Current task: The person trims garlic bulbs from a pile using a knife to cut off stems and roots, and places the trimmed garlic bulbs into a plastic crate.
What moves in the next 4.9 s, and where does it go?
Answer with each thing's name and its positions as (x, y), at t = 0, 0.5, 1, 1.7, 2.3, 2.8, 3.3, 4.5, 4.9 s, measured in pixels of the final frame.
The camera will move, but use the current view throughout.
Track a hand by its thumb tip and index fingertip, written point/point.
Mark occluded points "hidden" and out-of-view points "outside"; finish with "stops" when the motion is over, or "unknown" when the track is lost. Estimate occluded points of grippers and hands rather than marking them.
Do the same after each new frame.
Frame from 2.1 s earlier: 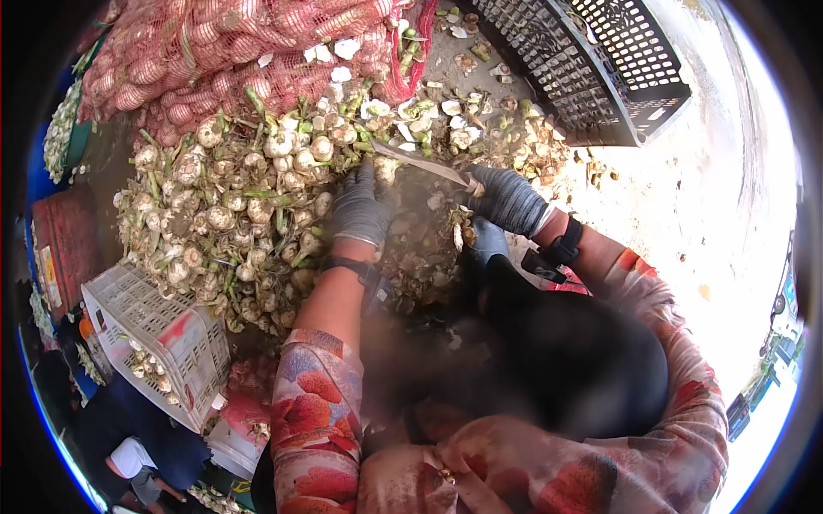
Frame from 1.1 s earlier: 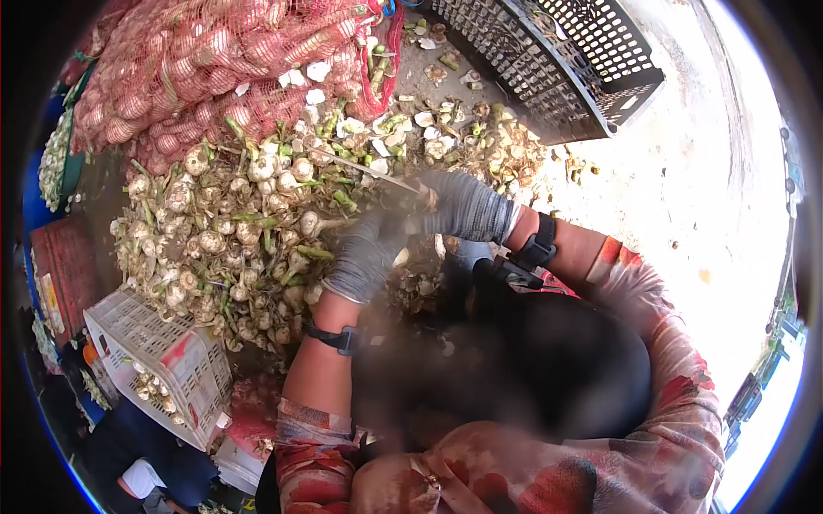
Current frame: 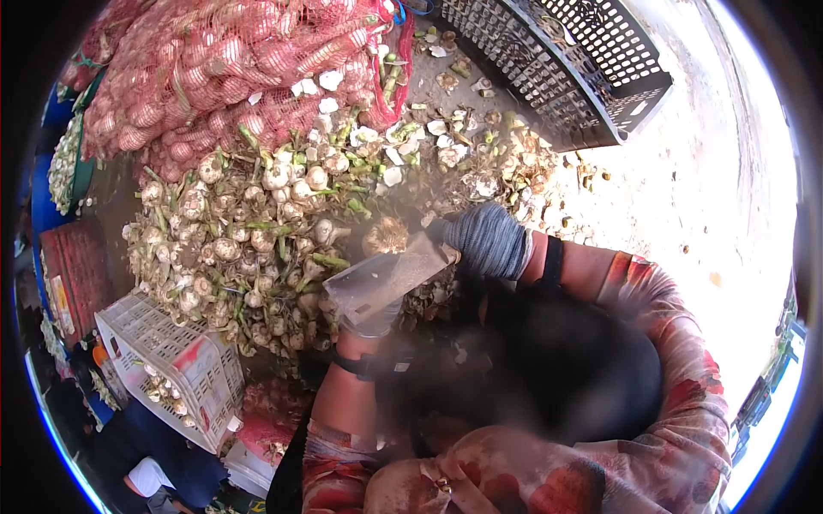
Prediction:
cleaver knife: (392, 276) (464, 151) (416, 218) (371, 194) (386, 249) (395, 272) (435, 161) (417, 205) (388, 170)
garlic bulb with green stem: (387, 238) (143, 387) hidden hidden hidden hidden hidden hidden hidden
garlic bulb: hidden hidden hidden (388, 241) (373, 221) (385, 240) hidden hidden hidden
garlic bulb with green stem: hidden hidden hidden hidden hidden hidden hidden (369, 263) (397, 244)
left hand: (387, 275)/(378, 254) (137, 386)/(139, 360) (342, 236)/(337, 219) (409, 247)/(383, 215) (393, 244)/(393, 219) (398, 269)/(393, 255) (160, 355)/(163, 331) (402, 265)/(367, 239) (398, 256)/(362, 220)
right hand: (456, 250)/(430, 230) (485, 183)/(495, 168) (459, 230)/(453, 208) (402, 239)/(414, 215) (463, 245)/(443, 223) (447, 241)/(432, 231) (460, 188)/(469, 168) (459, 218)/(456, 200) (409, 248)/(403, 224)

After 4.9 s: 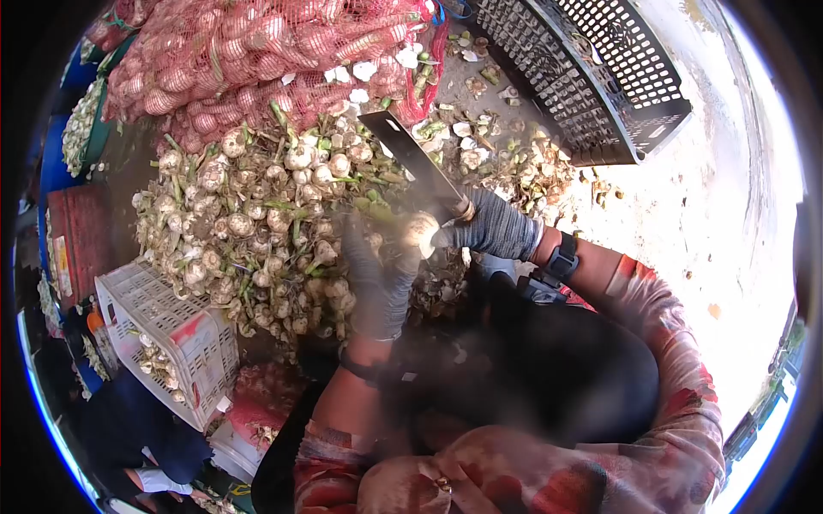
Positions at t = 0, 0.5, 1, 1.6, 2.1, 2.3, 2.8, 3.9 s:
cleaver knife: (418, 162) (441, 198) (439, 182) (371, 275) (404, 277) (450, 186) (391, 204) (444, 198)
garlic bulb with green stem: (419, 234) (358, 248) hidden hidden hidden hidden hidden hidden
garlic bulb: hidden hidden (322, 252) (352, 248) (381, 252) (387, 275) (413, 244) (171, 324)
left hand: (422, 245)/(387, 207) (363, 251)/(356, 238) (329, 266)/(308, 244) (366, 275)/(357, 253) (394, 283)/(395, 258) (412, 285)/(377, 248) (383, 224)/(406, 210) (175, 333)/(175, 308)
right hand: (432, 239)/(426, 216) (478, 214)/(488, 201) (463, 212)/(475, 201) (439, 270)/(418, 244) (457, 257)/(441, 240) (476, 207)/(488, 199) (423, 257)/(417, 217) (477, 219)/(488, 207)

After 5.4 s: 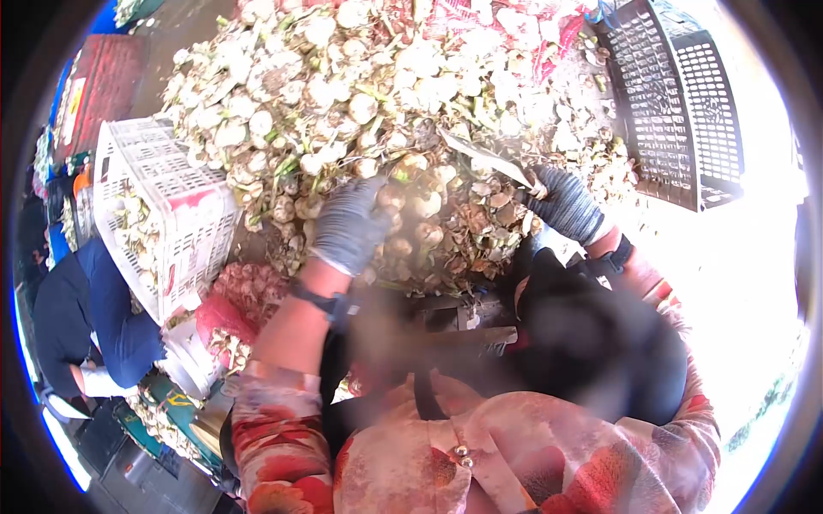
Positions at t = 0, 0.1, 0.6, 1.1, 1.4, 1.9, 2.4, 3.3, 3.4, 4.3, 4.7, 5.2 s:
cleaver knife: (491, 159) (496, 164) (458, 196) (492, 178) (532, 177) (537, 114) (496, 206) (558, 128) (562, 127) (519, 135) (559, 150) (550, 143)
garlic bulb: hidden hidden hidden (456, 226) (464, 224) (515, 166) (504, 167) (150, 193) (128, 223) hidden hidden hidden
large garlic bulb: hidden hidden hidden hidden hidden hidden hidden (427, 198) (427, 198) (503, 172) (506, 163) (504, 225)
left hand: (383, 212)/(375, 181) (407, 202)/(388, 163) (409, 186)/(406, 176) (457, 202)/(455, 191) (485, 196)/(478, 192) (552, 190)/(519, 137) (522, 180)/(510, 156) (167, 195)/(184, 157) (140, 195)/(162, 156) (459, 166)/(455, 159) (516, 158)/(505, 139) (525, 209)/(518, 191)
right hand: (519, 196)/(525, 175) (522, 197)/(529, 178) (513, 215)/(513, 194) (540, 206)/(541, 188) (553, 207)/(556, 196) (534, 160)/(532, 186) (567, 217)/(553, 184) (581, 168)/(585, 152) (576, 167)/(584, 152) (540, 175)/(542, 161) (571, 187)/(575, 178) (562, 191)/(568, 175)

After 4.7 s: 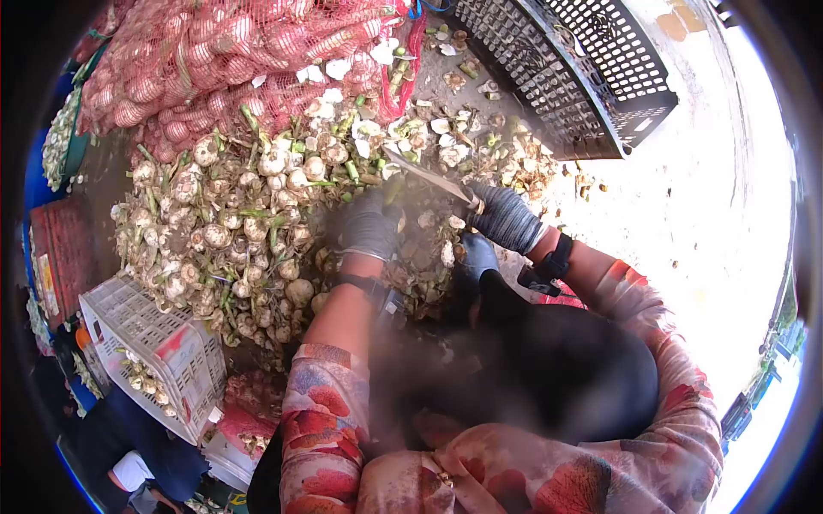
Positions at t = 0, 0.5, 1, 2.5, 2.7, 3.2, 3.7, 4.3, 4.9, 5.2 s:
cleaver knife: (435, 179) (410, 188) (392, 159) (417, 192) (400, 196) (327, 339) (345, 282) (362, 318) (410, 171) (409, 178)
large garlic bulb: (393, 216) (409, 280) (369, 221) (175, 341) (158, 363) (300, 296) (335, 317) (331, 306) (182, 385) hidden
left hand: (400, 206)/(384, 192) (419, 260)/(410, 241) (396, 243)/(388, 198) (187, 326)/(197, 311) (159, 349)/(165, 336) (301, 313)/(322, 282) (346, 325)/(344, 292) (354, 328)/(352, 298) (200, 404)/(193, 363) (276, 292)/(257, 264)
right hand: (461, 211)/(466, 196) (437, 233)/(448, 205) (404, 214)/(414, 235) (444, 210)/(445, 188) (424, 215)/(425, 196) (395, 280)/(360, 271) (403, 255)/(382, 243) (400, 271)/(386, 264) (446, 193)/(445, 170) (438, 207)/(448, 191)

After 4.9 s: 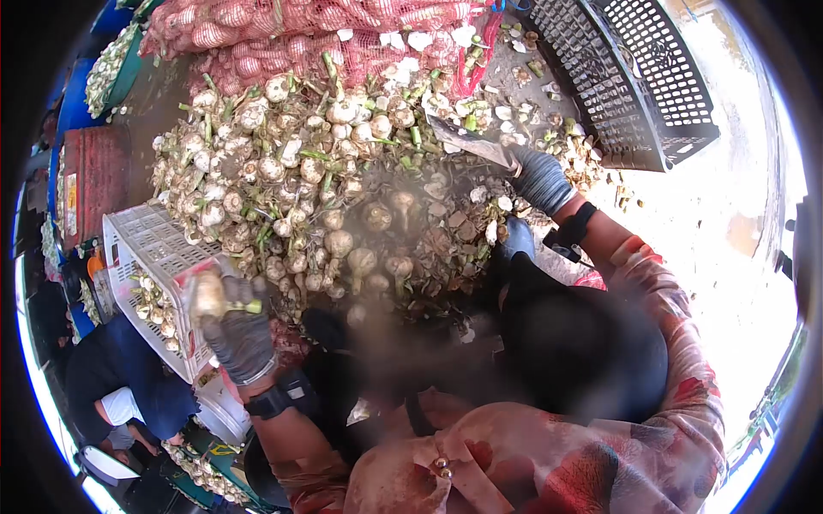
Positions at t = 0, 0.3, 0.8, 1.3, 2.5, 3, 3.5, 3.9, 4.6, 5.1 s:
cleaver knife: (473, 145) (472, 151) (402, 235) (434, 129) (400, 255) (371, 274) (393, 270) (465, 136) (425, 217) (413, 249)
garlic bulb: hidden hidden hidden (435, 217) (390, 225) (371, 224) (375, 231) (150, 314) hidden hidden
left hand: (223, 321)/(226, 277) (323, 232)/(309, 202) (398, 231)/(399, 214) (457, 231)/(433, 186) (410, 263)/(385, 228) (353, 235)/(365, 203) (390, 252)/(367, 207) (163, 299)/(172, 270) (419, 221)/(418, 202) (421, 247)/(422, 227)
right hand: (503, 172)/(505, 151) (495, 181)/(505, 170) (463, 227)/(453, 211) (454, 194)/(464, 188) (469, 221)/(459, 203) (455, 245)/(425, 227) (462, 231)/(439, 214) (499, 164)/(504, 142) (481, 219)/(474, 204) (478, 233)/(463, 220)

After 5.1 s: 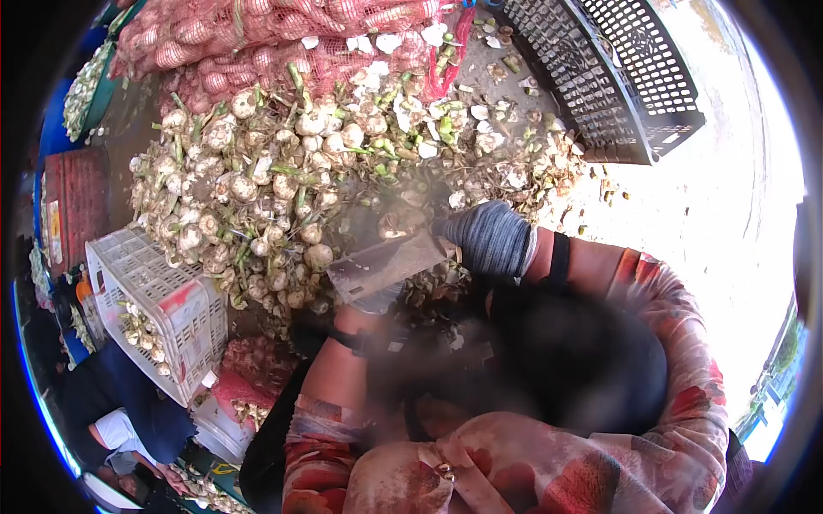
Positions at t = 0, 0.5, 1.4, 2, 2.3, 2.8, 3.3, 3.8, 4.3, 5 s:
cleaver knife: (391, 263) (402, 166) (463, 157) (431, 189) (347, 234) (343, 242) (318, 285) (305, 230) (304, 180) (315, 294)
garlic bulb: (400, 226) (422, 230) (164, 328) hidden hidden hidden hidden hidden hidden hidden
small long-stemmed garlic bulb: hidden hidden hidden hidden (284, 284) (249, 353) (262, 361) (299, 303) (316, 240) (303, 258)
left hand: (400, 258)/(400, 238) (432, 235)/(411, 204) (159, 333)/(162, 304) (280, 245)/(274, 242) (281, 276)/(280, 261) (229, 352)/(245, 328) (243, 358)/(252, 342) (302, 304)/(280, 290) (308, 243)/(334, 227) (323, 278)/(317, 247)
right hand: (458, 243)/(441, 230) (434, 219)/(438, 212) (490, 187)/(498, 176) (457, 215)/(464, 197) (387, 253)/(392, 231) (376, 248)/(379, 229) (337, 313)/(341, 298) (354, 275)/(361, 255) (332, 250)/(328, 239) (387, 260)/(353, 246)

